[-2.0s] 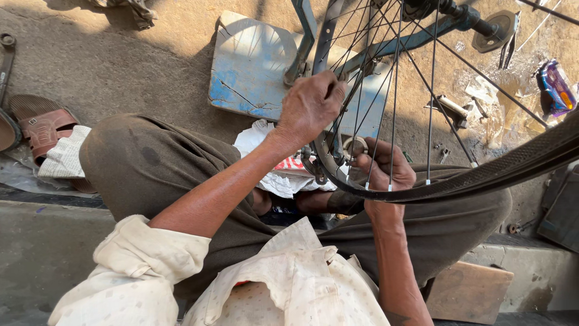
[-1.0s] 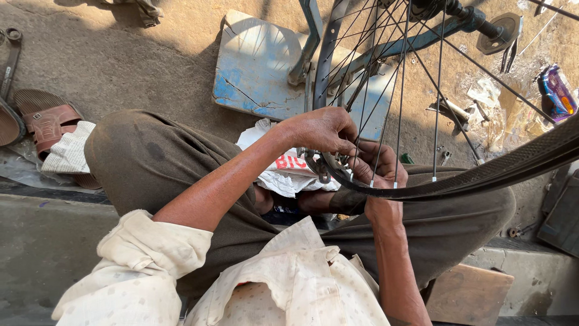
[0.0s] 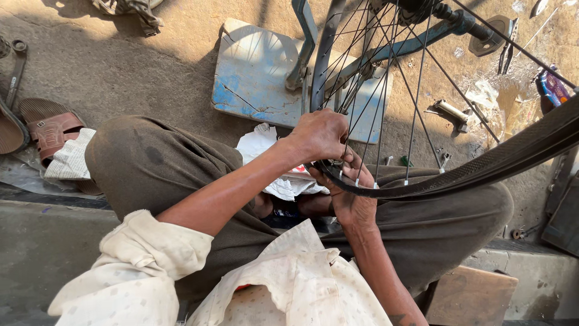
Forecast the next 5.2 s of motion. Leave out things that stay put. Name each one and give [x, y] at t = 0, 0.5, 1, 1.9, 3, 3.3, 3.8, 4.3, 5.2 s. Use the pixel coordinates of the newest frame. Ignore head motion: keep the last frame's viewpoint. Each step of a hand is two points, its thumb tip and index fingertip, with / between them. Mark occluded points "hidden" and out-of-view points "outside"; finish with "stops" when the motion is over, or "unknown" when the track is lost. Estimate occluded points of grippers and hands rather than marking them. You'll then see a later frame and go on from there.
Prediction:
black spoked bicycle wheel: [418, 56] [420, 55] [417, 54] [396, 73] [393, 84] [401, 59] [408, 56] [408, 49] [426, 35]
round metal spoke wrench: [336, 164] [338, 155] [339, 157] [335, 157] [335, 157] [337, 159] [339, 162] [338, 156] [408, 131]
left hand: [344, 153]/[338, 144] [334, 158]/[353, 147] [334, 160]/[352, 153] [336, 160]/[346, 142] [336, 161]/[346, 143] [337, 163]/[350, 149] [335, 165]/[350, 155] [343, 103]/[342, 106] [316, 107]/[306, 118]
right hand: [347, 164]/[344, 152] [355, 153]/[338, 149] [356, 159]/[341, 141] outside/[302, 324] [351, 301]/[349, 291] [340, 299]/[336, 287] [363, 174]/[359, 162] [348, 158]/[350, 146] [427, 125]/[427, 109]

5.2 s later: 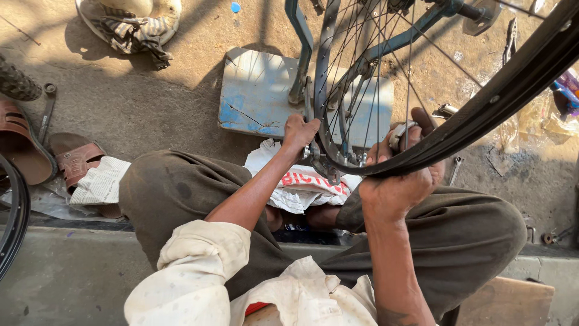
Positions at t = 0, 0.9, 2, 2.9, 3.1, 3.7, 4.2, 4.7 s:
black spoked bicycle wheel: [407, 43] [393, 52] [398, 28] [403, 28] [406, 30] [408, 37] stops
round metal spoke wrench: [402, 136] hidden hidden [373, 140] [358, 131] [346, 136] stops
left hand: [318, 121]/[309, 132] [316, 119]/[309, 131] [318, 96]/[313, 108] [380, 111]/[358, 94] [374, 112]/[359, 109] [372, 112]/[358, 112] [350, 105]/[355, 108] [357, 126]/[356, 120]
right hand: [419, 128]/[418, 112] [372, 164]/[364, 162] [351, 127]/[346, 133] [383, 135]/[381, 125] [364, 128]/[363, 119] [356, 136]/[355, 126] [360, 138]/[362, 130] [353, 142]/[357, 137]

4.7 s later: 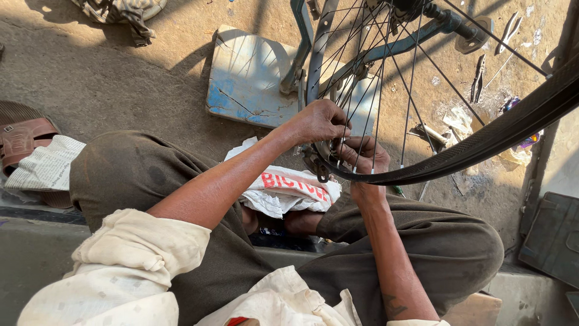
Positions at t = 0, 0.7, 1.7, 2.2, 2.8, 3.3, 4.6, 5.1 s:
black spoked bicycle wheel: [407, 50] [408, 47] [407, 48] [410, 48] [405, 45] [405, 46] [416, 59] [420, 55]
round metal spoke wrench: [337, 144] [335, 148] [337, 146] [339, 150] [337, 140] [335, 131] hidden hidden
left hand: [346, 132]/[346, 127] [340, 144]/[344, 138] [338, 153]/[340, 138] [339, 153]/[334, 143] [344, 142]/[332, 132] [340, 84]/[327, 86] [301, 124]/[299, 134] [302, 120]/[302, 134]
right hand: [343, 148]/[347, 144] [342, 152]/[343, 145] [349, 149]/[347, 139] [349, 153]/[349, 142] [337, 147]/[337, 136] [345, 133]/[342, 127] [330, 203]/[333, 189] [337, 193]/[342, 185]

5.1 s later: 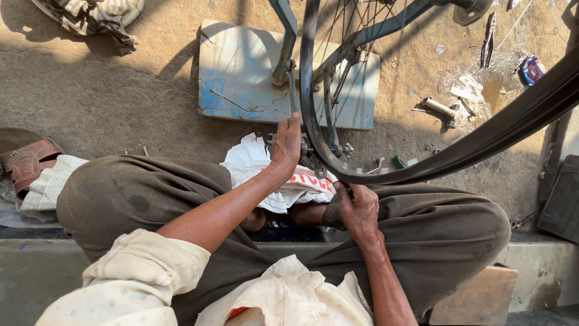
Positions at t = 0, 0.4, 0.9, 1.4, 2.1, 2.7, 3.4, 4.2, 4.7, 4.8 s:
round metal spoke wrench: hidden hidden hidden hidden hidden hidden hidden [363, 154] [338, 134] [336, 132]
left hand: [295, 113]/[298, 126] [296, 113]/[298, 126] [296, 114]/[300, 127] [297, 115]/[300, 129] [297, 115]/[299, 129] [297, 115]/[299, 128] [297, 116]/[299, 129] [341, 94]/[326, 70] [338, 103]/[327, 80] [338, 104]/[328, 83]
right hand: [337, 185]/[341, 175] [354, 172]/[355, 162] [359, 164]/[360, 155] [364, 158]/[363, 148] [371, 152]/[363, 145] [374, 152]/[368, 145] [463, 176]/[460, 156] [372, 152]/[372, 140] [347, 132]/[348, 122] [343, 132]/[346, 122]

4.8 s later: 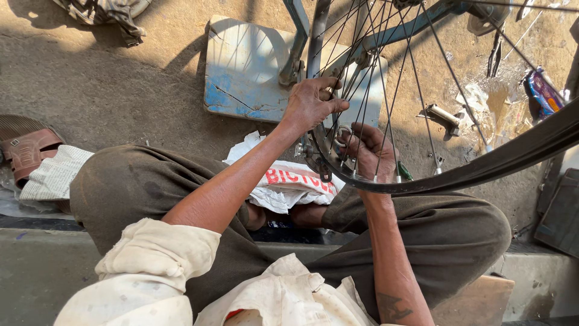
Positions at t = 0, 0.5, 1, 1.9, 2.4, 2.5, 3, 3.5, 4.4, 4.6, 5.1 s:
round metal spoke wrench: [343, 136] [337, 139] [339, 139] [343, 146] [342, 151] [338, 151] [338, 153] [337, 147] [367, 144] [366, 144] [342, 140]
left hand: [346, 107]/[336, 85] [348, 113]/[336, 119] [348, 121]/[339, 134] [342, 150]/[344, 137] [353, 139]/[333, 138] [349, 143]/[338, 141] [347, 147]/[335, 138] [348, 134]/[336, 129] [355, 120]/[340, 91] [363, 126]/[343, 102] [365, 127]/[347, 101]
right hand: [350, 136]/[353, 125] [343, 139]/[344, 130] [344, 135]/[343, 130] [352, 150]/[351, 140] [355, 148]/[346, 141] [355, 144]/[343, 138] [351, 155]/[342, 139] [350, 138]/[341, 136] [368, 148]/[370, 136] [371, 146]/[373, 132] [344, 140]/[346, 126]

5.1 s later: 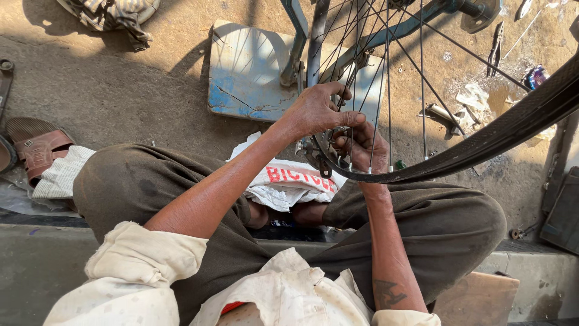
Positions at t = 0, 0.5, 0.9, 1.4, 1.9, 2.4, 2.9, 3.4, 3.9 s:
black spoked bicycle wheel: [405, 42] [405, 41] [400, 34] [398, 23] [400, 33] [395, 22] [398, 20] [400, 29] [397, 33]
round metal spoke wrench: [339, 138] [333, 141] [331, 142] [336, 141] [331, 142] [334, 144] stops
left hand: [360, 124]/[344, 100] [347, 131]/[342, 114] [334, 139]/[334, 136] [341, 135]/[334, 129] [338, 137]/[337, 131] [342, 136]/[330, 131] [339, 144]/[342, 138] [338, 142]/[341, 139] [338, 143]/[328, 133]
right hand: [341, 137]/[343, 123] [339, 141]/[342, 134] [337, 146]/[342, 137] [340, 142]/[343, 127] [341, 144]/[344, 135] [344, 145]/[338, 135] [348, 143]/[339, 133] [352, 139]/[337, 139] [341, 149]/[337, 131]

